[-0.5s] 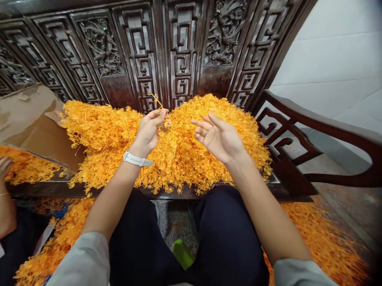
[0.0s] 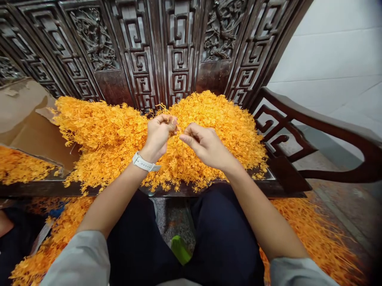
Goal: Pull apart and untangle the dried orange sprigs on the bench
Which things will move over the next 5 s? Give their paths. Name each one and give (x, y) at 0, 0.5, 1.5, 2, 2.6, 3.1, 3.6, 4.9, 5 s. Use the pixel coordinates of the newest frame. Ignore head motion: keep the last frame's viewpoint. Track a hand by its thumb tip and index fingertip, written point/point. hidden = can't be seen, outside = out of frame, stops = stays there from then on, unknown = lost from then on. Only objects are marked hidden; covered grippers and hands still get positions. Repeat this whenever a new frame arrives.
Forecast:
branching orange sprig with long stem: (170, 119) (163, 110) (160, 108) (182, 125) (163, 125) (182, 130) (191, 145) (178, 132) (184, 134)
left hand: (174, 122)/(169, 121) (168, 113)/(165, 114) (166, 110)/(165, 110) (191, 133)/(188, 127) (180, 129)/(172, 136) (198, 132)/(184, 140) (208, 147)/(192, 156) (197, 129)/(173, 145) (199, 129)/(175, 144)
right hand: (177, 146)/(187, 151) (193, 122)/(201, 118) (168, 144)/(173, 131) (188, 126)/(190, 124) (208, 122)/(216, 109) (192, 123)/(197, 134) (242, 99)/(234, 119) (221, 114)/(222, 116) (217, 114)/(209, 124)

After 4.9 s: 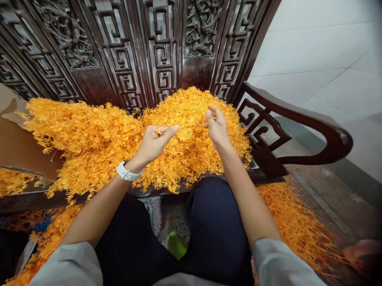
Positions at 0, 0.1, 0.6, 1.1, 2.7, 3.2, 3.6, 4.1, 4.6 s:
branching orange sprig with long stem: (162, 132) (168, 133) (152, 125) (179, 127) (135, 101) (138, 96) (170, 127) (136, 104) (150, 117)
left hand: (180, 128)/(159, 145) (182, 128)/(160, 144) (166, 115)/(159, 138) (188, 125)/(185, 137) (146, 107)/(140, 106) (150, 101)/(147, 99) (183, 130)/(176, 128) (144, 108)/(139, 108) (172, 119)/(168, 123)
right hand: (204, 112)/(205, 113) (200, 112)/(194, 122) (204, 115)/(212, 107) (192, 107)/(192, 120) unknown

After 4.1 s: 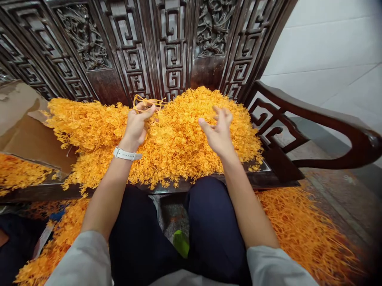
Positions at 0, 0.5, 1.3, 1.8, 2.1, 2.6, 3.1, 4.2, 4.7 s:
branching orange sprig with long stem: (147, 103) (161, 116) (157, 116) (176, 125) (175, 126) (145, 110) (165, 115) (149, 110) (173, 117)
left hand: (155, 107)/(150, 108) (182, 118)/(178, 122) (175, 117)/(171, 117) (186, 121)/(181, 125) (187, 124)/(180, 127) (164, 114)/(158, 120) (177, 115)/(176, 117) (156, 102)/(153, 110) (192, 125)/(186, 123)
right hand: (205, 118)/(211, 111) (192, 123)/(190, 136) (194, 123)/(197, 118) (187, 128)/(195, 140) (186, 146)/(199, 158) (203, 206)/(230, 198) (184, 133)/(188, 129) (192, 128)/(193, 124) (182, 137)/(188, 145)

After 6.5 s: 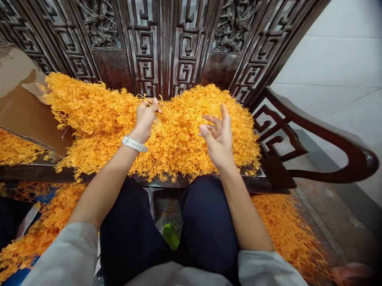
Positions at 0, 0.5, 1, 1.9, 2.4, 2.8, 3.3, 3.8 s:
branching orange sprig with long stem: (151, 102) (167, 105) (162, 106) (154, 108) (180, 115) (160, 104) (182, 110) (132, 85)
left hand: (159, 95)/(155, 104) (184, 99)/(176, 109) unknown
right hand: (198, 129)/(211, 109) (176, 143)/(178, 147) (199, 147)/(194, 137) (190, 189)/(187, 191) (186, 132)/(191, 141) (191, 208)/(189, 199) (190, 134)/(194, 148) (204, 231)/(200, 231)

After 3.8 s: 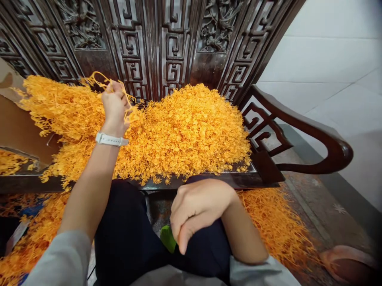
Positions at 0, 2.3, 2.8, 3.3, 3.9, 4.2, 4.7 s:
small orange sprig: hidden hidden hidden (172, 220) (157, 103) (159, 109) (163, 103)
left hand: (125, 87)/(127, 94) (173, 204)/(171, 199) (176, 205)/(175, 200) (182, 208)/(179, 206) (161, 101)/(159, 106) (159, 106)/(158, 109) (165, 102)/(163, 105)

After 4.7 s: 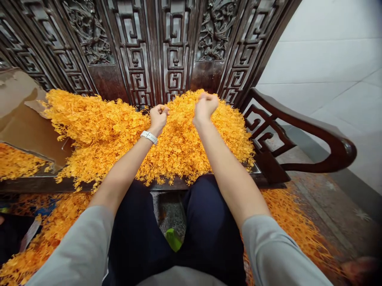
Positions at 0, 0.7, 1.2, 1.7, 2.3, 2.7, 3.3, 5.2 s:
small orange sprig: (167, 110) (165, 105) (174, 106) (163, 102) (168, 109) (168, 114) (154, 96) hidden
left hand: (168, 109)/(167, 112) (164, 108)/(163, 106) (169, 104)/(173, 108) (160, 109)/(160, 105) (166, 108)/(166, 106) (166, 113)/(164, 109) (152, 100)/(149, 99) (185, 122)/(196, 123)
right hand: (204, 87)/(200, 95) (178, 99)/(182, 100) (179, 106)/(181, 109) (204, 101)/(206, 98) (169, 112)/(174, 117) (168, 117)/(174, 122) (171, 121)/(173, 120) unknown

